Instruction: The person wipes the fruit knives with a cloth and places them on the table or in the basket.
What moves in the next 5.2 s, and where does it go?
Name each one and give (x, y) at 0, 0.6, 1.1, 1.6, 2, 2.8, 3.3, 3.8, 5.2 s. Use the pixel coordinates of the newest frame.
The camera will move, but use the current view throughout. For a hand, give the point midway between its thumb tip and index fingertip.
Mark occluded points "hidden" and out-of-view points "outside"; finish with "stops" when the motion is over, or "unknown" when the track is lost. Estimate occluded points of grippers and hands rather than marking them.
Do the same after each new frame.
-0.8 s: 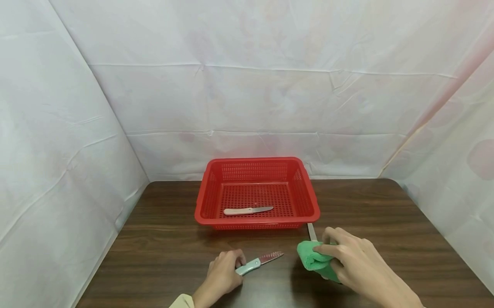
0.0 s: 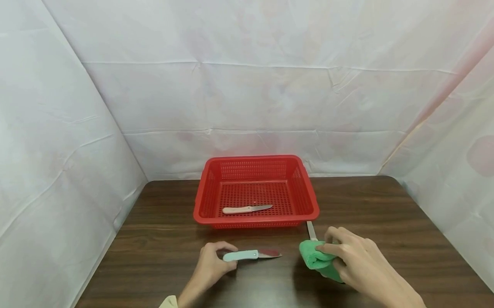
mint-handled fruit knife: (252, 254) (248, 248) (252, 245) (258, 247) (258, 245) (257, 244) stops
green cloth: (316, 257) (316, 256) (319, 247) (301, 233) (287, 237) (288, 241) (301, 240) (300, 234) (293, 243)
left hand: (235, 261) (230, 249) (223, 248) (227, 251) (229, 249) (226, 248) (222, 247) stops
right hand: (332, 257) (333, 257) (336, 247) (319, 233) (303, 236) (301, 244) (312, 244) (314, 237) (304, 245)

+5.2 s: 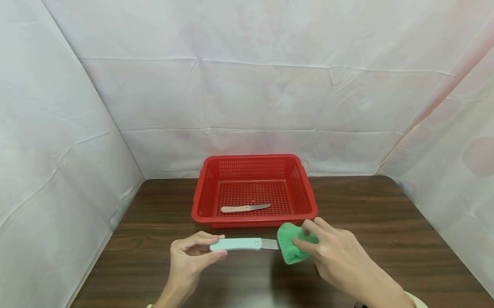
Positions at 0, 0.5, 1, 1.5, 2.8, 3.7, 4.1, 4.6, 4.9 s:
green cloth: (292, 243) (299, 241) (292, 234) (279, 240) (297, 241) (278, 241) (289, 243) (303, 243) (305, 243)
right hand: (303, 245) (313, 245) (306, 238) (293, 243) (311, 247) (290, 243) (301, 246) (318, 248) (320, 249)

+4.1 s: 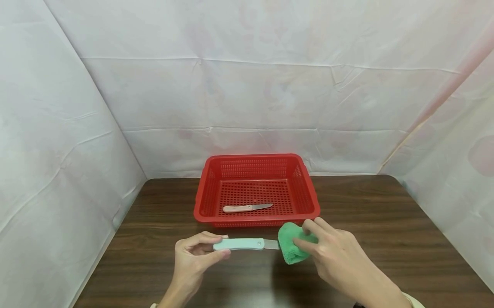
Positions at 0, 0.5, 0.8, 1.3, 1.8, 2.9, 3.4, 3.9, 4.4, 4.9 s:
green cloth: (292, 243) (306, 243) (308, 243) (308, 244) (310, 239) (278, 246) (287, 246) (297, 242) (287, 236) (277, 244)
right hand: (304, 245) (321, 247) (323, 248) (323, 248) (328, 243) (291, 251) (300, 251) (310, 247) (303, 239) (287, 248)

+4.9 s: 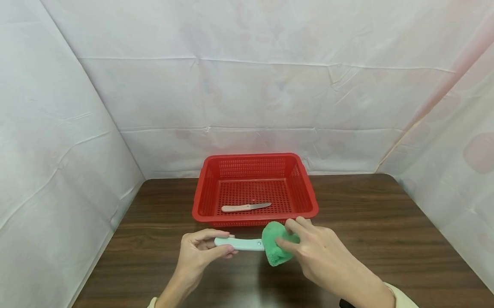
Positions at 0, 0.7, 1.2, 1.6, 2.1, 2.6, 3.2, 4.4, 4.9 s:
green cloth: (276, 243) (292, 245) (297, 236) (287, 236) (277, 241) (283, 242) (295, 239) (280, 237) (283, 240)
left hand: (227, 244) (221, 245) (220, 247) (225, 248) (228, 246) (223, 245) (217, 244) (230, 242) (225, 243)
right hand: (286, 247) (303, 248) (309, 242) (302, 238) (286, 245) (296, 246) (309, 243) (291, 239) (294, 243)

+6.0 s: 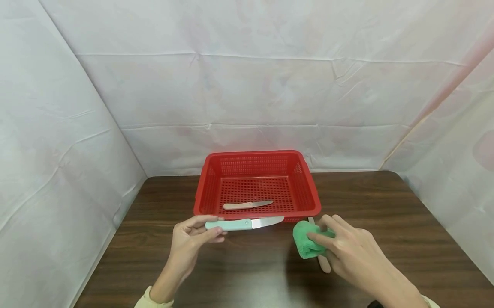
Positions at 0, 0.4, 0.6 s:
mint-handled fruit knife: (245, 224) (246, 206) (246, 201)
left hand: (217, 226) (220, 208) (222, 200)

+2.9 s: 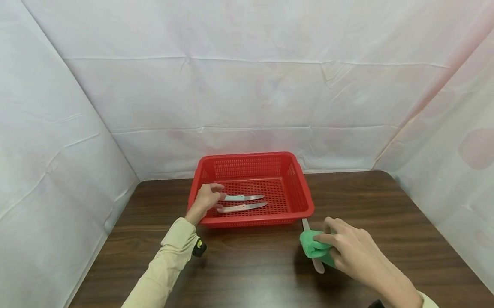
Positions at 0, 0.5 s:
left hand: (223, 192) (232, 185)

